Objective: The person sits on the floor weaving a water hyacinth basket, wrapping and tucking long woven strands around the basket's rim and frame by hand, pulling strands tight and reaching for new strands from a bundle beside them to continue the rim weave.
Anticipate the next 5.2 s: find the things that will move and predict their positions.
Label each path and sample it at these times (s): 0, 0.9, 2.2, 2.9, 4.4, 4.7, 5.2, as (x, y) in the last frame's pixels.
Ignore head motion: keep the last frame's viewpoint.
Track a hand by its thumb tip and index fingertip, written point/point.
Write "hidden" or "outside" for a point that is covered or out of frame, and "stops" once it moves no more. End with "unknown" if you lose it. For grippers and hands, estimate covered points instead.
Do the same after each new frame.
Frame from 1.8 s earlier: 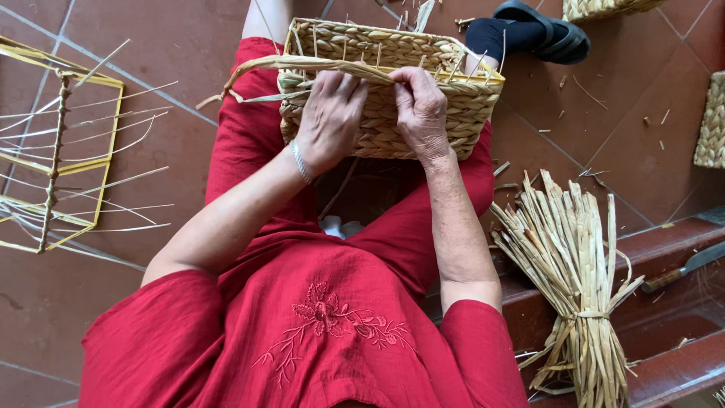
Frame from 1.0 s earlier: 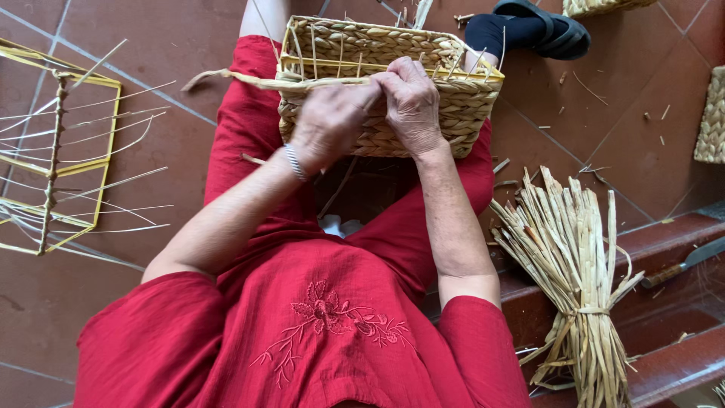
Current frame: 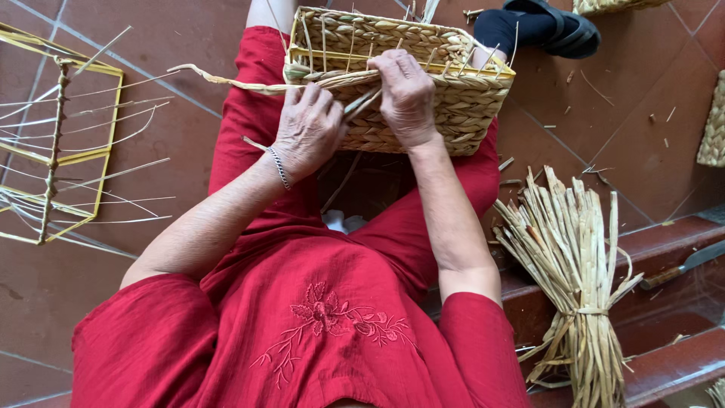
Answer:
rectangular woven basket with yellow rim: (394, 84) (395, 83) (377, 131) (327, 105) (349, 94) (398, 85) (398, 85)
long dried water hyacinth strand: hidden hidden hidden hidden (515, 181) (462, 161) (371, 153)
left hand: (342, 123)/(333, 111) (353, 70)/(356, 58) (274, 84)/(267, 80) (236, 66)/(238, 69) (242, 66)/(235, 56) (357, 133)/(369, 118) (340, 113)/(353, 108)
right hand: (384, 67)/(373, 60) (388, 66)/(384, 61) (476, 129)/(473, 132) (523, 232)/(524, 227) (515, 186)/(517, 183) (469, 179)/(468, 173) (381, 158)/(375, 155)

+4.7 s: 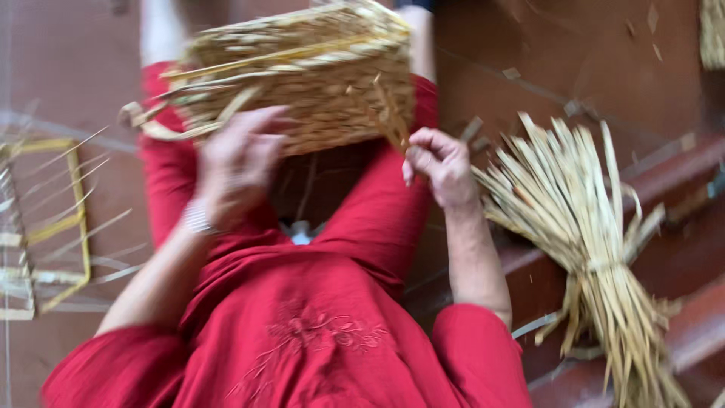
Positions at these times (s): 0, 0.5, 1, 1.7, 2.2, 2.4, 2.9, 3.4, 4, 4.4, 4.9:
rectangular woven basket with yellow rim: (297, 82) (297, 82) (297, 82) (288, 59) (295, 58) (300, 59) (302, 59) (292, 59) stops
long dried water hyacinth strand: (399, 134) (297, 150) (112, 150) (98, 135) (103, 147) (111, 150) (111, 150) (103, 147) (103, 92) (140, 76) (132, 74)
left hand: (265, 134)/(271, 116) (242, 119)/(259, 110) unknown
right hand: (412, 150)/(410, 145) (313, 153)/(308, 152) (290, 166)/(283, 152) (275, 56)/(270, 46) (286, 79)/(277, 72) (285, 64)/(278, 60) (281, 45)/(262, 44) (268, 56)/(247, 48) (269, 52)/(259, 46) (266, 47)/(256, 42) (256, 60)/(249, 56)

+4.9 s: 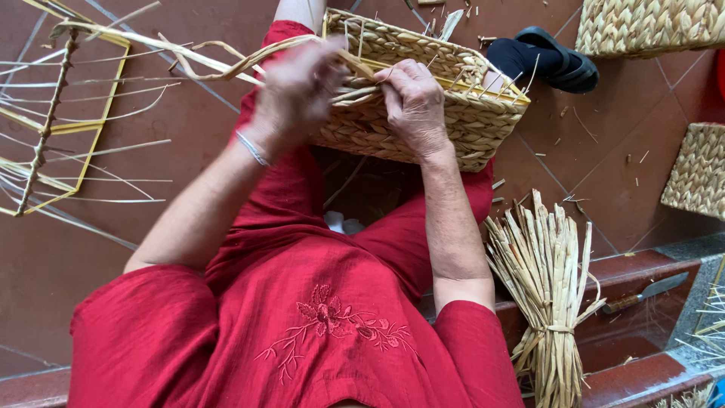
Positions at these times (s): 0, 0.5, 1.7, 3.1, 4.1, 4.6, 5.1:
long dried water hyacinth strand: (278, 48) (253, 84) (230, 27) (245, 63) (224, 68) (212, 63) (203, 81)
left hand: (339, 76)/(343, 52) (293, 79)/(290, 79) (334, 105)/(352, 90) (335, 96)/(326, 54) (199, 69)/(186, 46) (273, 88)/(255, 79) (311, 53)/(309, 21)
right hand: (382, 80)/(380, 76) (381, 66)/(387, 71) (373, 73)/(374, 63) (362, 69)/(366, 70) (355, 68)/(347, 65) (351, 87)/(345, 69) (358, 61)/(356, 52)

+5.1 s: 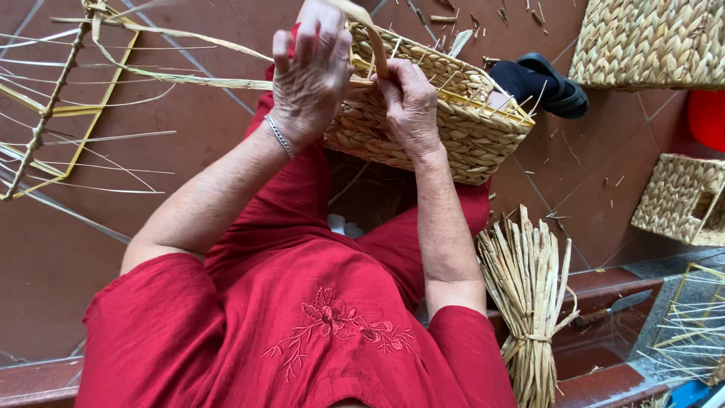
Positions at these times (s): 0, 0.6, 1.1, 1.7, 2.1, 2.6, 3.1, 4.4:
long dried water hyacinth strand: (232, 83) (230, 91) (235, 94) (231, 89) (244, 94) (247, 25) (417, 42) (410, 30)
left hand: (339, 66)/(342, 37) (358, 85)/(357, 80) (341, 73)/(336, 48) (309, 57)/(305, 46) (318, 105)/(318, 89) (313, 49)/(308, 45) (351, 99)/(364, 79) (363, 64)/(357, 68)
right hand: (382, 78)/(382, 69) (385, 73)/(380, 68) (376, 79)/(374, 70) (380, 67)/(400, 43) (374, 71)/(369, 65) (357, 93)/(362, 85) (370, 112)/(367, 103) (364, 111)/(360, 97)

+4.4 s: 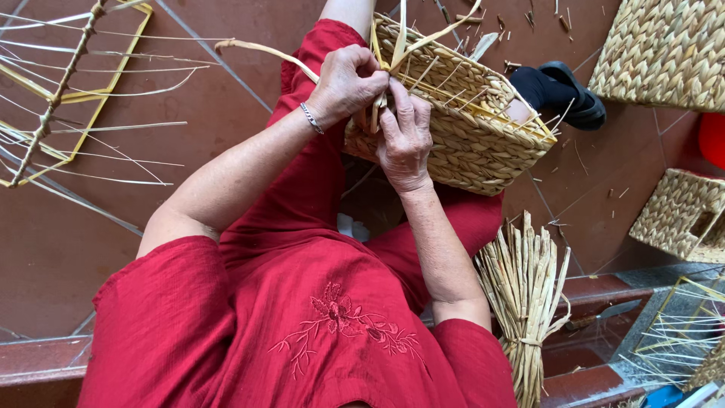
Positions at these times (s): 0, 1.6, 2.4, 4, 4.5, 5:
long dried water hyacinth strand: (436, 36) (418, 39) (441, 68) (287, 51) (251, 53) (258, 13)
left hand: (387, 70)/(380, 72) (324, 15)/(317, 18) outside/(299, 18) unknown
right hand: (385, 119)/(384, 106) (384, 97)/(396, 87) (485, 158)/(492, 157) (403, 107)/(406, 89) (389, 65)/(386, 51) (373, 57)/(388, 57)

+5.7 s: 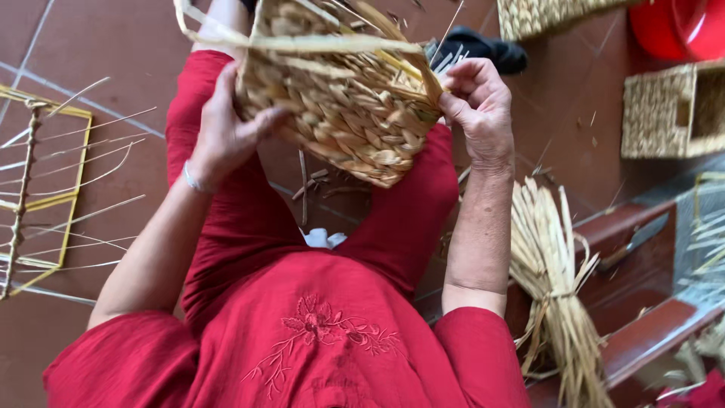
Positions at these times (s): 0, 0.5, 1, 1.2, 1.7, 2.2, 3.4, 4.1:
rectangular woven basket with yellow rim: (340, 91) (372, 158) (364, 157) stops
long dried water hyacinth strand: (323, 44) (348, 122) (341, 125) (338, 128) (350, 113) (326, 120) (327, 134) (334, 145)
left hand: (281, 111)/(247, 64) (317, 180)/(302, 161) (395, 187)/(399, 173) (383, 194)/(389, 186) (425, 145)/(431, 132) (405, 194)/(414, 184) (377, 138)/(379, 136) (293, 147)/(297, 118)
right hand: (439, 94)/(452, 79) (436, 162)/(442, 148) (431, 163)/(437, 158) (427, 167)/(431, 160) (428, 166)/(428, 161) (419, 158)/(427, 156) (424, 162)/(429, 165) (424, 157)/(427, 153)

